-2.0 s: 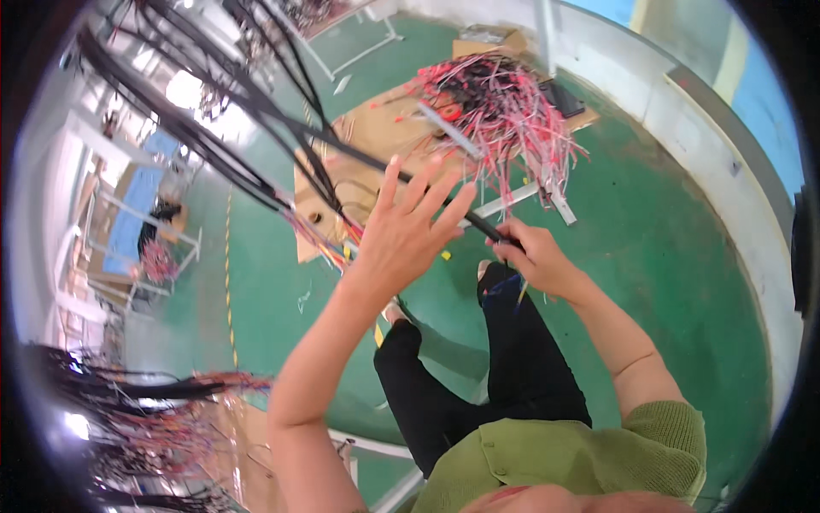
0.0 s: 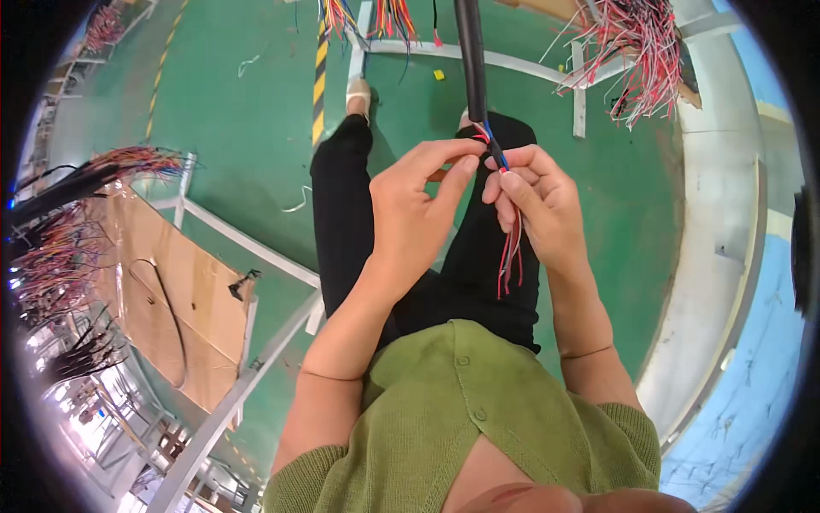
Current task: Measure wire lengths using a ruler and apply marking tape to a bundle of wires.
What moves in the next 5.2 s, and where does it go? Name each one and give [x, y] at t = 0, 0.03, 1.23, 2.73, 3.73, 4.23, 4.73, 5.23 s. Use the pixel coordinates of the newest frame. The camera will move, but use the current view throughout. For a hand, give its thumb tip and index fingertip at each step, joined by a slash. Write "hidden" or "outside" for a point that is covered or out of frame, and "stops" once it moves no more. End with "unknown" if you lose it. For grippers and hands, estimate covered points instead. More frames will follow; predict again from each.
black-sleeved bundle of colored wires: [475, 83] [477, 89] [489, 72] outside hidden hidden hidden hidden
left hand: [468, 162]/[470, 145] [470, 163]/[472, 148] [525, 106]/[541, 61] [711, 293]/[709, 273] [657, 85]/[677, 78] [629, 97]/[675, 99] [699, 77]/[644, 62] [654, 80]/[648, 57]
right hand: [502, 174]/[493, 163] [505, 175]/[493, 166] [524, 164]/[518, 138] [678, 262]/[682, 254] [692, 189]/[677, 178] [686, 176]/[660, 177] [697, 117]/[717, 117] [695, 106]/[662, 107]

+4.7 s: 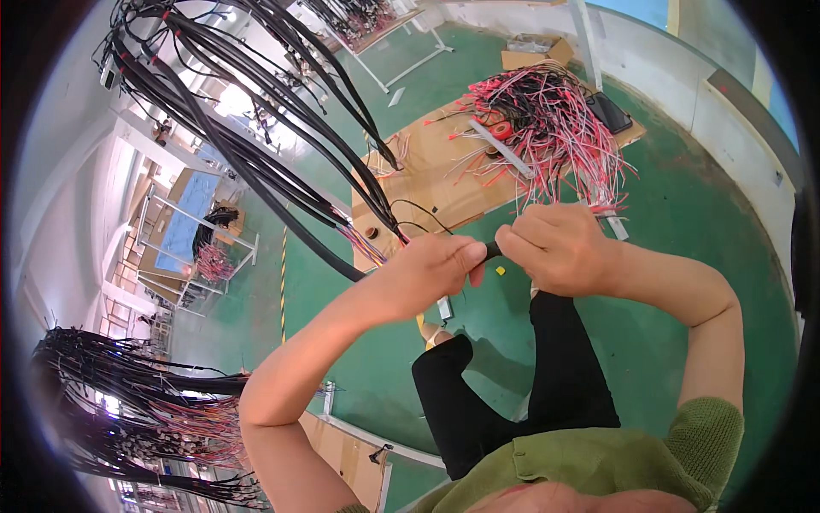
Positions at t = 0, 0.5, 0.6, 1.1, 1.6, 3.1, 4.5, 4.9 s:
black-sleeved bundle of colored wires: [327, 255] [357, 241] [357, 244] [351, 253] [339, 245] [351, 248] [366, 243] [361, 244]
left hand: [482, 247]/[465, 266] [484, 261]/[473, 255] [484, 261]/[470, 252] [480, 263]/[472, 271] [437, 239]/[434, 247] [476, 273]/[475, 232] [482, 256]/[471, 248] [478, 254]/[473, 246]
right hand: [520, 248]/[516, 243] [511, 247]/[508, 261] [509, 253]/[511, 266] [509, 269]/[493, 253] [494, 153]/[498, 148] [484, 274]/[474, 226] [485, 258]/[480, 239] [490, 263]/[490, 233]

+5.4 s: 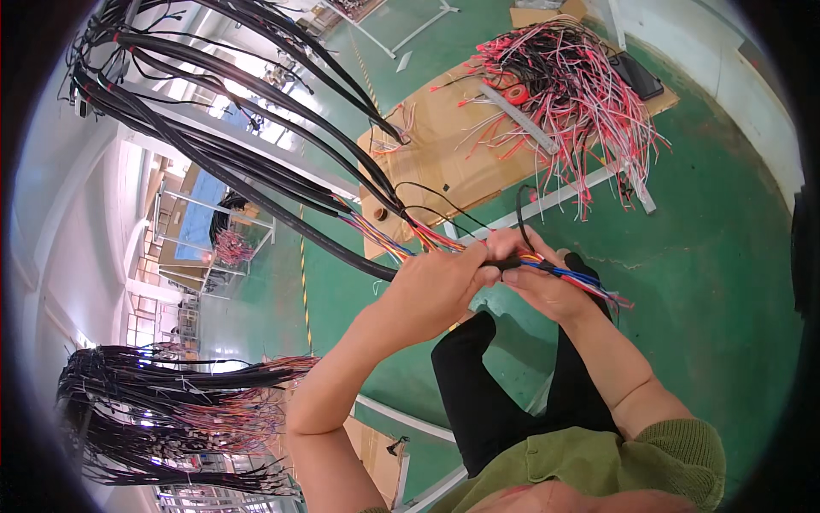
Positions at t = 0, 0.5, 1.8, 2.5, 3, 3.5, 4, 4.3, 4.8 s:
black-sleeved bundle of colored wires: [352, 259] [372, 236] [360, 245] [361, 251] [384, 237] [370, 256] [363, 252] [365, 235] [343, 254]
roll of black tape: [510, 254] [517, 269] [503, 280] [500, 270] [532, 282] [541, 281] [546, 303] [519, 316] [513, 266]
left hand: [489, 274]/[474, 270] [492, 252]/[492, 236] [483, 260]/[478, 252] [481, 265]/[474, 253] [515, 272]/[506, 258] [498, 264]/[514, 251] [510, 289]/[525, 289] [503, 307]/[495, 296] [492, 241]/[492, 265]
right hand: [505, 280]/[500, 248] [519, 274]/[505, 254] [504, 297]/[495, 259] [534, 267]/[532, 237] [562, 266]/[550, 257] [562, 264]/[559, 249] [563, 304]/[558, 338] [534, 330]/[553, 321] [534, 257]/[538, 245]

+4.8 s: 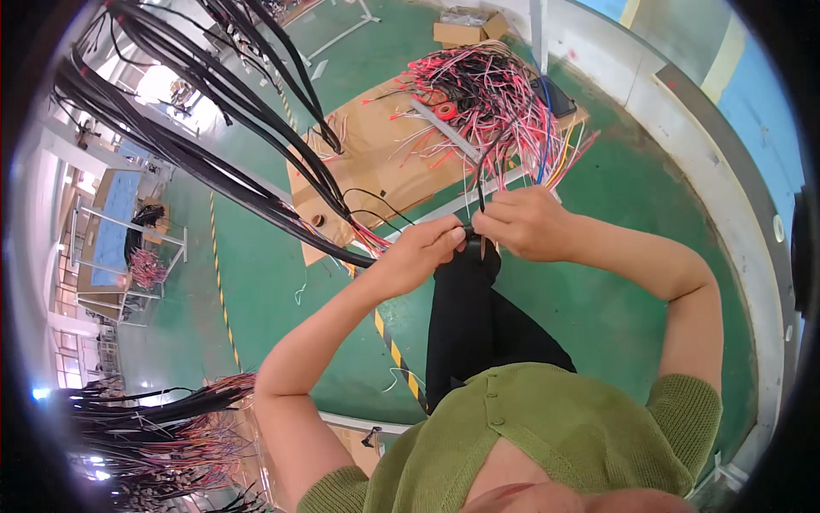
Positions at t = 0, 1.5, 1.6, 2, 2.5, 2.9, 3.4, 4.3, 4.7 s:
black-sleeved bundle of colored wires: [333, 250] [287, 234] [288, 231] [292, 239] [302, 238] [311, 229] [311, 234] [294, 233] [308, 248]
roll of black tape: [477, 248] [415, 252] [416, 250] [413, 260] [419, 281] [430, 274] [428, 279] [420, 239] [421, 219]
steel ruler: hidden [458, 138] [461, 138] [447, 182] [496, 272] [516, 271] [513, 264] [462, 155] [462, 155]
left hand: [461, 230]/[458, 249] [401, 244]/[390, 257] [401, 243]/[392, 256] [399, 253]/[388, 267] [404, 270]/[391, 280] [416, 265]/[402, 270] [413, 268]/[403, 271] [407, 223]/[398, 243] [410, 235]/[401, 238]
right hand: [490, 240]/[495, 231] [453, 137]/[457, 133] [454, 135]/[457, 131] [486, 199]/[472, 187] [527, 278]/[505, 275] [545, 270]/[520, 271] [539, 259]/[522, 268] [430, 249]/[425, 241] [437, 232]/[422, 238]

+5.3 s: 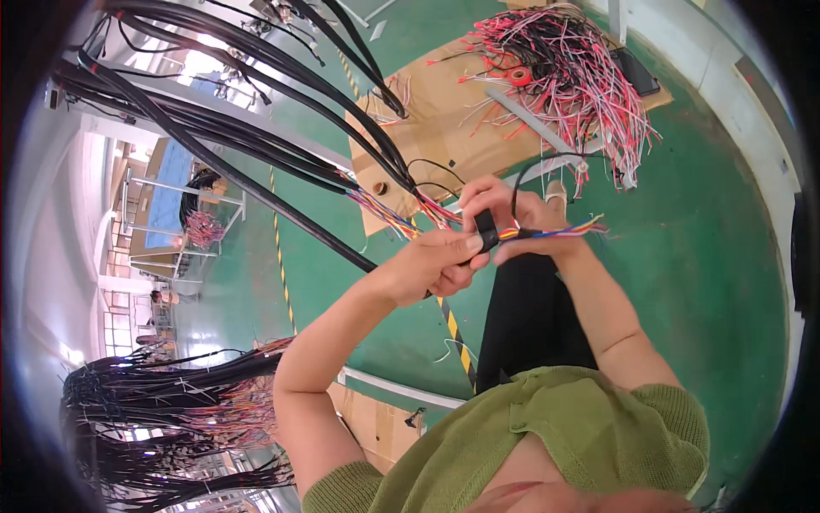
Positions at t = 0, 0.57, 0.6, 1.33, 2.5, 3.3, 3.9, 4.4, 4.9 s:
black-sleeved bundle of colored wires: [340, 248] [357, 227] [359, 226] [369, 237] [364, 258] [376, 250] [371, 258] [370, 250] [372, 248]
roll of black tape: [486, 231] [508, 230] [509, 232] [507, 262] [507, 263] [506, 280] [509, 273] [494, 260] [499, 240]
left hand: [478, 235]/[473, 267] [486, 237]/[473, 232] [486, 237]/[474, 231] [500, 281]/[477, 281] [485, 260]/[489, 241] [487, 285]/[493, 269] [491, 257]/[486, 250] [483, 252]/[482, 243] [483, 253]/[482, 242]
right hand: [498, 249]/[473, 199] [504, 245]/[488, 225] [505, 246]/[489, 226] [510, 265]/[494, 244] [509, 290]/[508, 253] [520, 282]/[527, 277] [517, 248]/[516, 236] [500, 264]/[485, 250] [502, 265]/[490, 250]

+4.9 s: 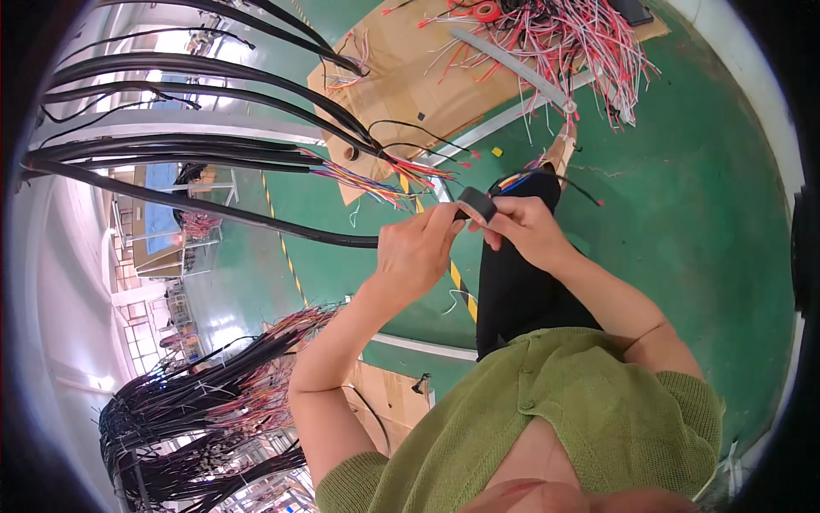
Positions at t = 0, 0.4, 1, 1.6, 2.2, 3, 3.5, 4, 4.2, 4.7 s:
black-sleeved bundle of colored wires: [333, 239] [313, 249] [332, 236] [332, 222] [341, 239] [352, 225] [355, 221] [344, 221] [345, 218] [340, 202]
roll of black tape: [475, 205] [454, 200] [481, 212] [466, 196] [468, 231] [494, 220] [494, 242] [482, 209] [477, 202] [458, 173]
left hand: [457, 224]/[454, 212] [451, 215]/[452, 246] [455, 217]/[451, 211] [462, 211]/[442, 207] [462, 230]/[439, 269] [482, 229]/[488, 203] [485, 230]/[480, 222] [479, 222]/[462, 223] [475, 201]/[460, 201] [456, 186]/[445, 176]
right hand: [481, 234]/[468, 216] [472, 234]/[433, 166] [483, 235]/[464, 196] [511, 236]/[489, 211] [490, 247]/[498, 238] [510, 221]/[516, 219] [509, 224]/[509, 230] [508, 223]/[509, 215] [498, 196]/[501, 188] [552, 189]/[546, 155]

